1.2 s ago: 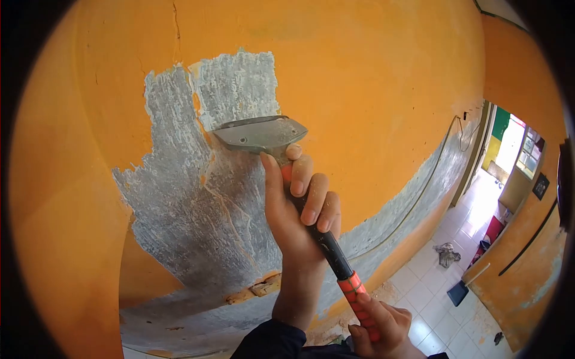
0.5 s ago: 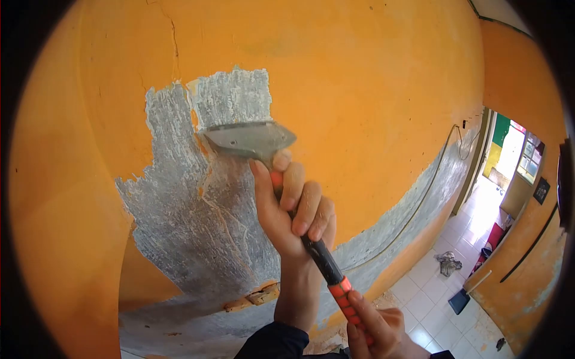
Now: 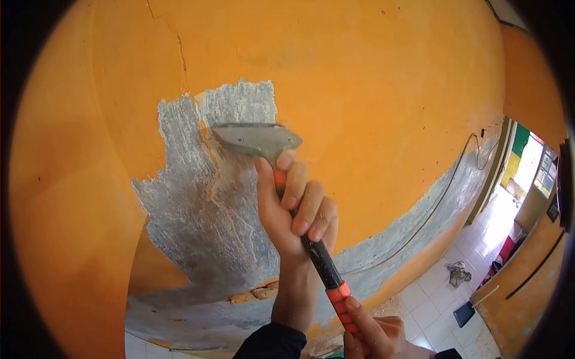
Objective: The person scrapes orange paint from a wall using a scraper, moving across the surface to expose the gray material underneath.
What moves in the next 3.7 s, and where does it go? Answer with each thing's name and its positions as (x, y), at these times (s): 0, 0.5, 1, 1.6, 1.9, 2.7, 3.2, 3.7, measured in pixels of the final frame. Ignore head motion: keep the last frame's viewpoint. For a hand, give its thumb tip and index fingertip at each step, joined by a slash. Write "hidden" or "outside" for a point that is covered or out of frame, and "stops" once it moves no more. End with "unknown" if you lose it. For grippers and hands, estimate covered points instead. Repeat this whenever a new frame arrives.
paint scraper with black and orange handle: (302, 228) (305, 225) (309, 219) (314, 221) (314, 215) (312, 193) (315, 201) (312, 287)
left hand: (256, 165)/(284, 168) (256, 162)/(284, 164) (257, 154)/(286, 157) (254, 145)/(286, 148) (253, 142)/(283, 145) (247, 125)/(278, 126) (253, 130)/(286, 132) (283, 256)/(307, 260)
right hand: (358, 329)/(357, 296) (359, 327)/(358, 296) (362, 328)/(366, 289) (365, 324)/(370, 288) (365, 319)/(370, 284) (369, 317)/(375, 275) (365, 315)/(369, 271) (334, 343)/(339, 317)

